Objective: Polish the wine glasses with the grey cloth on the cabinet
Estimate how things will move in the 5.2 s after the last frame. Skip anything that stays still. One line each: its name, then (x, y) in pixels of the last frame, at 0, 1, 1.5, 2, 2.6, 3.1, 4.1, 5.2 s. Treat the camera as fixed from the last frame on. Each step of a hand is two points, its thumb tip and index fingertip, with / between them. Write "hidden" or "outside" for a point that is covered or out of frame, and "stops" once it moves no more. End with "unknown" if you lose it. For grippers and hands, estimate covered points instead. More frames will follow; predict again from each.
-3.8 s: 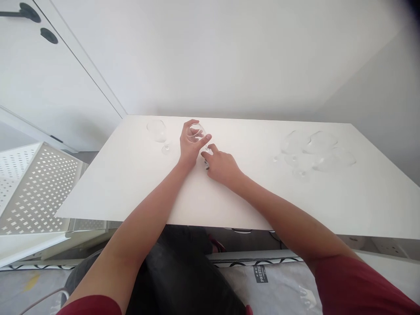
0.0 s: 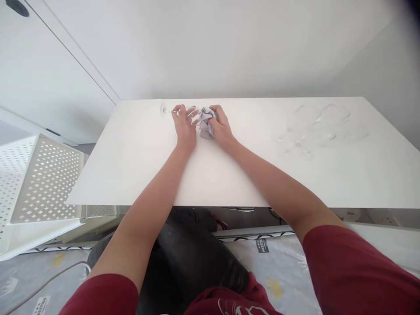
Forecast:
grey cloth: (207, 123) (191, 118) (200, 116) (202, 114) (203, 113) (202, 109) (207, 107) (202, 113)
clear wine glass: (184, 114) hidden hidden (192, 104) (190, 108) (191, 102) (195, 101) (192, 107)
right hand: (206, 114)/(206, 112) (195, 140)/(188, 114) (200, 133)/(190, 108) (199, 134)/(192, 109) (205, 131)/(197, 107) (201, 130)/(196, 102) (209, 123)/(206, 103) (204, 129)/(199, 105)

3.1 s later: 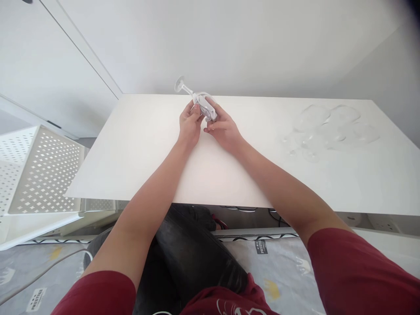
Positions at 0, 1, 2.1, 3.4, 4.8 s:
grey cloth: (206, 107) (212, 104) (206, 111) (209, 111) (236, 97)
clear wine glass: (196, 99) (200, 98) (196, 104) (195, 102) (207, 103)
left hand: (197, 98)/(200, 99) (209, 103)/(206, 91) (193, 99)/(205, 104) (190, 96)/(207, 99) (203, 100)/(212, 108)
right hand: (205, 128)/(201, 100) (213, 121)/(211, 100) (208, 127)/(204, 102) (197, 128)/(195, 108) (219, 99)/(212, 95)

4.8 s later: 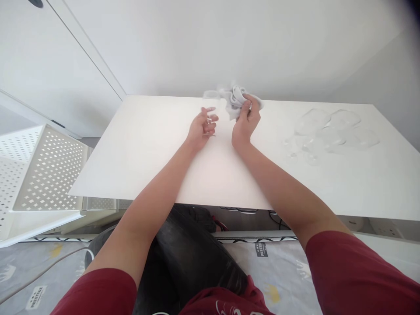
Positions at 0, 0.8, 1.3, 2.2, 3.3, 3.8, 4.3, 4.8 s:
grey cloth: (239, 100) (221, 109) (215, 108) (234, 118) (214, 115) (211, 124) (206, 127) (204, 128)
clear wine glass: (210, 105) (216, 107) (223, 105) (224, 119) (211, 98) (201, 105) (194, 108) (184, 105)
left hand: (206, 102)/(215, 110) (209, 107)/(219, 116) (219, 115)/(219, 111) (223, 134)/(228, 117) (220, 114)/(212, 115) (204, 102)/(210, 106) (201, 102)/(204, 109) (191, 100)/(192, 99)
right hand: (222, 102)/(215, 97) (216, 118)/(207, 110) (211, 121)/(201, 118) (241, 106)/(233, 115) (219, 106)/(214, 114) (207, 113)/(209, 125) (204, 116)/(204, 127) (194, 132)/(199, 126)

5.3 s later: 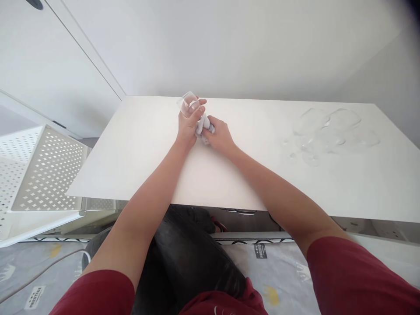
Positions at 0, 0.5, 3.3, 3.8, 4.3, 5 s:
grey cloth: (205, 128) (204, 129) (234, 108) (261, 105) (216, 126) (220, 135)
clear wine glass: (190, 106) (190, 107) (265, 108) (296, 110) stops
left hand: (203, 105)/(198, 101) (204, 103)/(200, 104) (216, 134)/(222, 123) (214, 137)/(223, 128) (205, 127)/(207, 125) (203, 124)/(207, 126)
right hand: (199, 129)/(205, 129) (197, 126)/(204, 130) (237, 106)/(236, 112) (263, 103)/(263, 109) (213, 126)/(213, 120) (216, 130)/(214, 129)

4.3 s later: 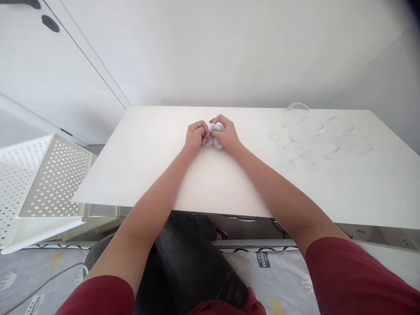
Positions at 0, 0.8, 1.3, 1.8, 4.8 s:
grey cloth: (215, 135) (219, 143) (225, 181) hidden (217, 184)
left hand: (205, 136)/(206, 134) (203, 133)/(206, 135) (245, 135)/(248, 129) (288, 163)/(288, 139) (266, 166)/(280, 144)
right hand: (212, 134)/(211, 129) (215, 139)/(212, 137) (224, 195)/(224, 191) unknown

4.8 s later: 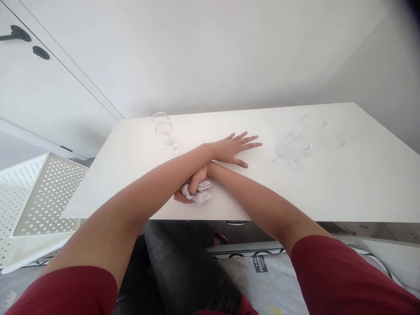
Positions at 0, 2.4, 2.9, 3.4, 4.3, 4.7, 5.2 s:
clear wine glass: (290, 148) (306, 149) (262, 131) (219, 129) (184, 149) (167, 162) (155, 163)
clear wine glass: (307, 129) (307, 129) (246, 112) (204, 115) (175, 126) (162, 135) (155, 135)
clear wine glass: (325, 143) (325, 143) (263, 117) (220, 116) (189, 133) (175, 146) (166, 146)
left hand: (249, 169)/(262, 145) (284, 170)/(283, 170) (252, 147)/(252, 142) (216, 148)/(217, 142) (188, 162)/(195, 152) (175, 172)/(183, 162) (168, 176)/(173, 164)

